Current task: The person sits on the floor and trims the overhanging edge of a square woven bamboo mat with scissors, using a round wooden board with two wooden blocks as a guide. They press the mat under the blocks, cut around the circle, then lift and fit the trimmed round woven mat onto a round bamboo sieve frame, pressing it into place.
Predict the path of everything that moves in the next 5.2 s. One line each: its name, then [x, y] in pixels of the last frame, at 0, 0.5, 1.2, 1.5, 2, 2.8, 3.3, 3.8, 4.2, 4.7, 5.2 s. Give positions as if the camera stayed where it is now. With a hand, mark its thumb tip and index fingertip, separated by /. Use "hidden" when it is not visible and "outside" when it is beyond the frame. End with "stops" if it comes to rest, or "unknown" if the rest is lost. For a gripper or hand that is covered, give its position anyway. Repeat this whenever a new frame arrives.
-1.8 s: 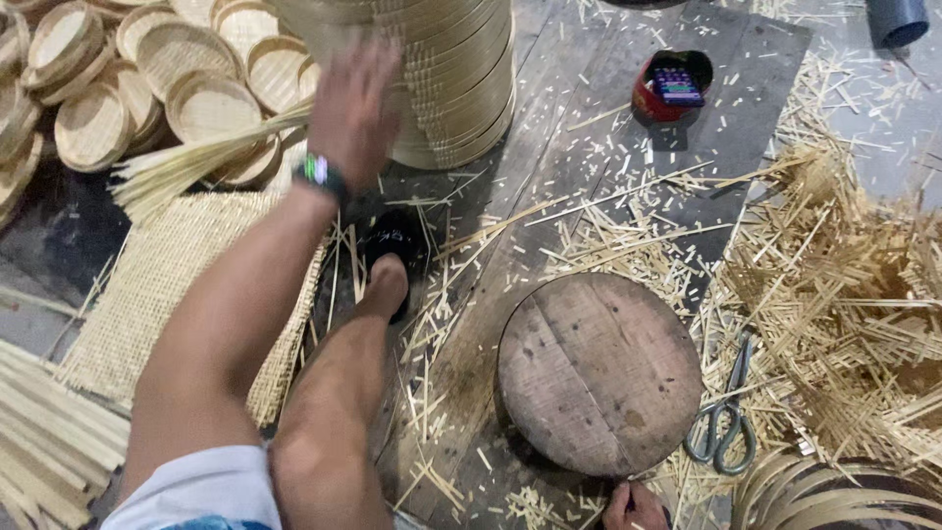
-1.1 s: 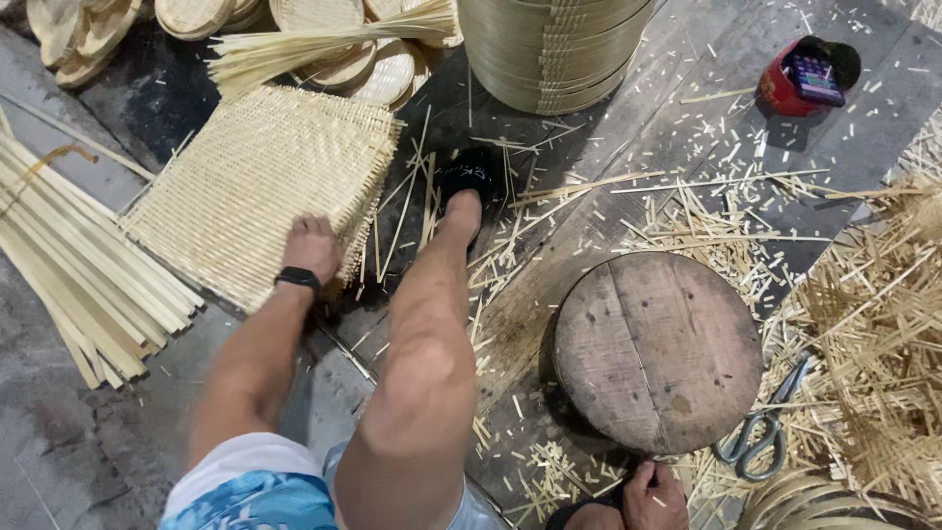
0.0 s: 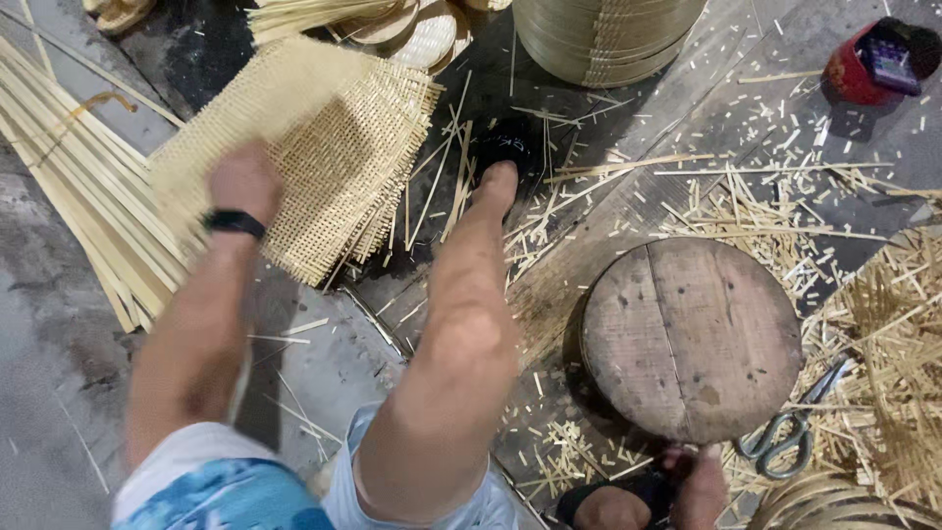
woven bamboo mat: [265, 140] [717, 353] [758, 408] [770, 422] [795, 436] [734, 460] stops
bamboo hoop: hidden hidden hidden hidden hidden outside outside outside outside [846, 524] [737, 441]
left hand: [269, 149]/[266, 147] [633, 427]/[687, 402] [659, 341]/[648, 332] [662, 355]/[649, 344] [697, 404]/[689, 405] [672, 382]/[653, 328] outside outside [806, 466]/[798, 490] [689, 407]/[702, 395] [642, 383]/[636, 372]
right hand: [711, 431]/[679, 435] [752, 471]/[706, 462] [826, 511]/[867, 520] [723, 465]/[766, 437] [721, 475]/[762, 443] outside outside outside outside outside [830, 526]/[856, 513]

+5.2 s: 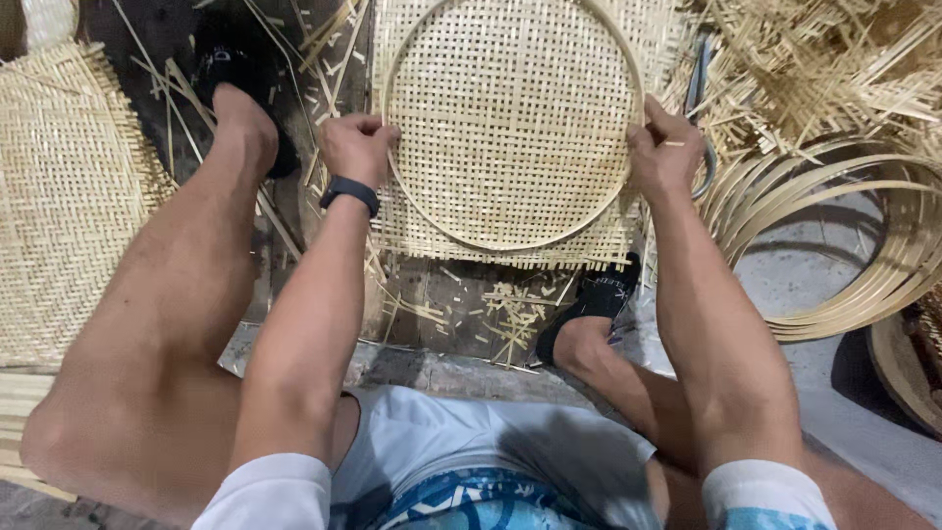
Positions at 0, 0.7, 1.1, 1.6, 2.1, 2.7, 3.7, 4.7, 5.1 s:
woven bamboo mat: [512, 121] [512, 121] [512, 121] [512, 121] [528, 117] [530, 96] [531, 147] [528, 163] [530, 219]
bamboo hoop: [512, 118] [506, 151] [512, 142] [519, 137] [525, 125] [528, 103] [528, 149] [533, 160] [530, 219]
left hand: [394, 131]/[384, 125] [391, 170]/[375, 157] [397, 161]/[382, 147] [403, 150]/[382, 131] outside outside outside [416, 45]/[417, 76] [369, 194]/[357, 182]
right hand: [634, 132]/[649, 102] [630, 165]/[638, 158] [636, 157]/[641, 151] [643, 149]/[649, 141] [471, 255]/[484, 184] outside [669, 51]/[657, 59] outside [866, 370]/[871, 354]

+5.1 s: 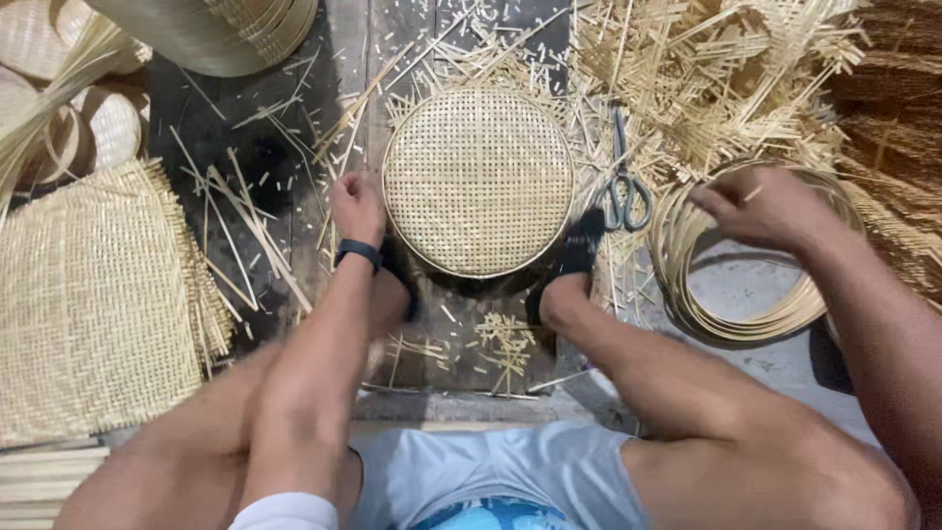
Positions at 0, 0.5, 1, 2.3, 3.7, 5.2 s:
woven bamboo mat: [477, 183] [483, 159] [511, 157] [494, 195] [493, 192] [483, 196]
bamboo hoop: [477, 183] [483, 159] [511, 160] [494, 196] [493, 192] [483, 197]
round wooden board with two blocks: hidden hidden [513, 152] [497, 191] [497, 186] [486, 192]
metal scissors: [621, 177] [621, 177] [621, 177] [622, 187] [582, 200] [540, 173]
left hand: [362, 170]/[353, 168] [381, 123]/[398, 144] [379, 122]/[395, 134] [554, 182]/[496, 144] [525, 231]/[541, 170] [514, 137]/[446, 169]
right hand: [692, 202]/[705, 205] [587, 115]/[567, 134] [635, 115]/[600, 129] [623, 195]/[647, 179] [605, 184]/[622, 184] [591, 150]/[598, 148]

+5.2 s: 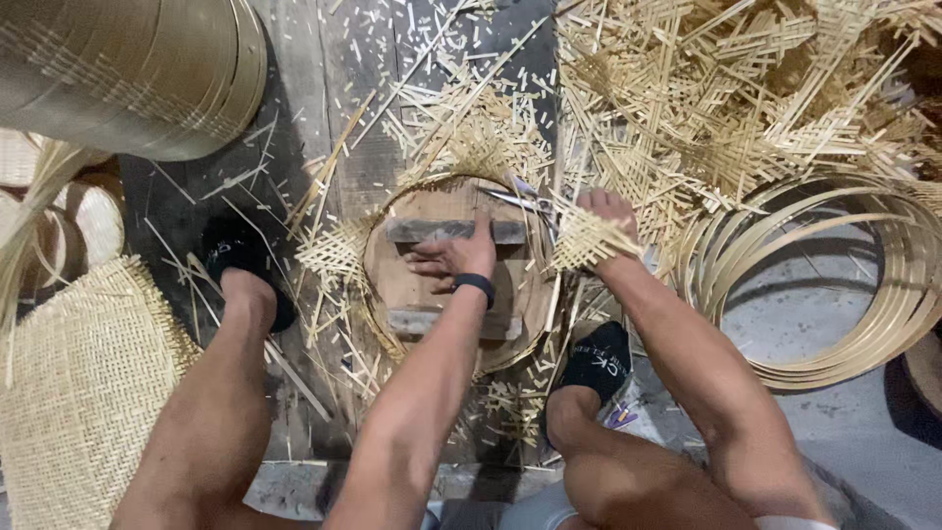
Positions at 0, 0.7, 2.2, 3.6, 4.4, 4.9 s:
metal scissors: [537, 208] [584, 234] [534, 215] [525, 208] [551, 222] [544, 217]
woven bamboo offcuts: [589, 238] [617, 324] [646, 165] [575, 237] [627, 287] [646, 289]
left hand: [484, 207]/[412, 249] [526, 256]/[433, 240] [519, 328]/[481, 240] [473, 317]/[510, 295] [498, 266]/[425, 234] [520, 259]/[435, 242]
right hand: [579, 212]/[588, 208] [595, 255]/[617, 240] [574, 235]/[591, 234] [563, 206]/[569, 208] [576, 213]/[576, 198] [558, 235]/[579, 204]

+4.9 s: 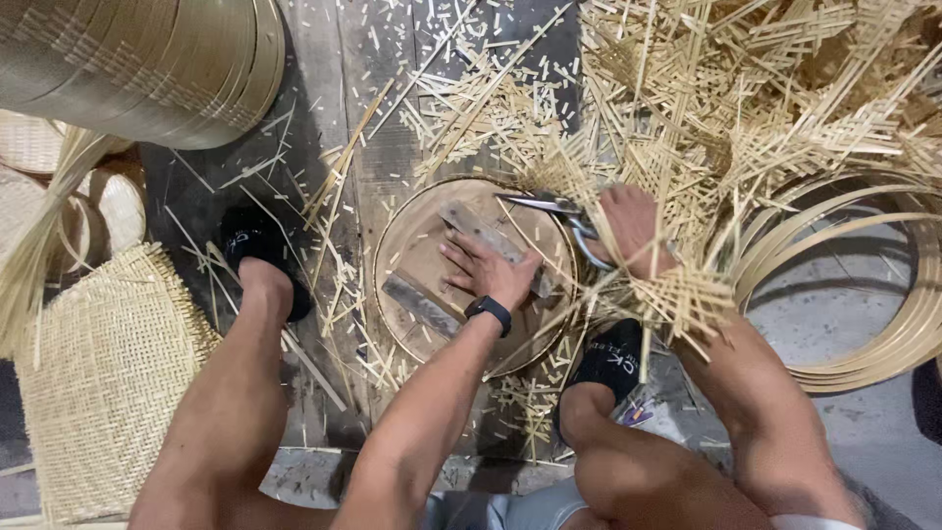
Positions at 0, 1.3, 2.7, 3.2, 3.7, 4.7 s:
metal scissors: [564, 211] [597, 172] [802, 226] [765, 158] [715, 254] [669, 239]
woven bamboo offcuts: [670, 287] [695, 163] hidden hidden hidden hidden
left hand: [539, 253]/[452, 234] [530, 316]/[480, 239] [602, 313]/[598, 303] outside [721, 113]/[654, 91] [527, 195]/[506, 193]
right hand: [578, 229]/[601, 198] [614, 181]/[616, 186] [772, 217]/[808, 231] [739, 180]/[757, 202] [687, 270]/[697, 292] [580, 281]/[584, 285]

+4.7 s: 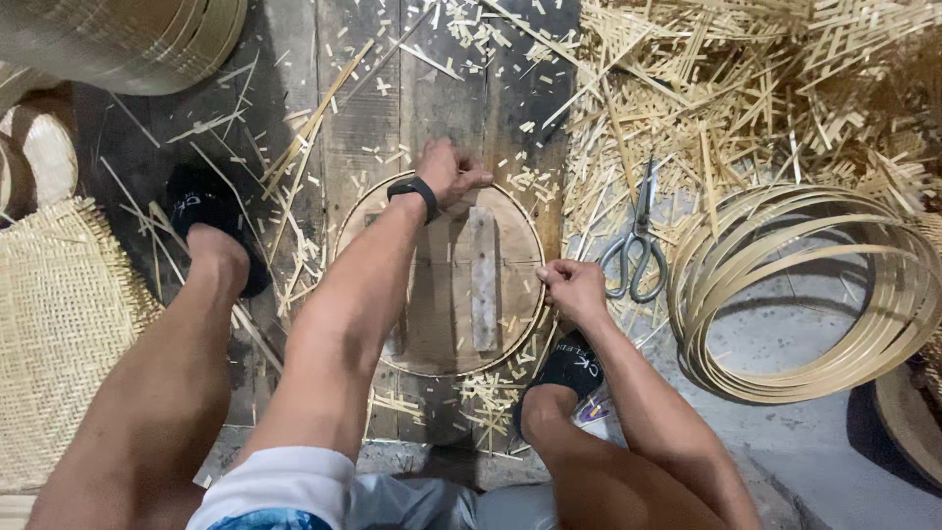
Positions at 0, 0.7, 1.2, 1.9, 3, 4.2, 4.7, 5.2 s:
woven bamboo mat: hidden hidden hidden [413, 190] [415, 214] hidden hidden hidden
bamboo hoop: [440, 274] [450, 228] [452, 222] [421, 193] [417, 212] hidden hidden hidden
round wooden board with two blocks: [440, 274] [454, 227] [456, 219] [454, 193] hidden [439, 198] stops
left hand: [495, 176]/[473, 172] [356, 196]/[345, 197] [407, 323]/[394, 324] [365, 276]/[332, 239] [284, 134]/[298, 175] unknown
right hand: [541, 270]/[544, 274] [561, 241]/[570, 231] [552, 272]/[559, 271] [431, 227]/[460, 182] [542, 313]/[536, 303] [527, 300]/[535, 306] [511, 296]/[518, 298] [503, 298]/[510, 300]

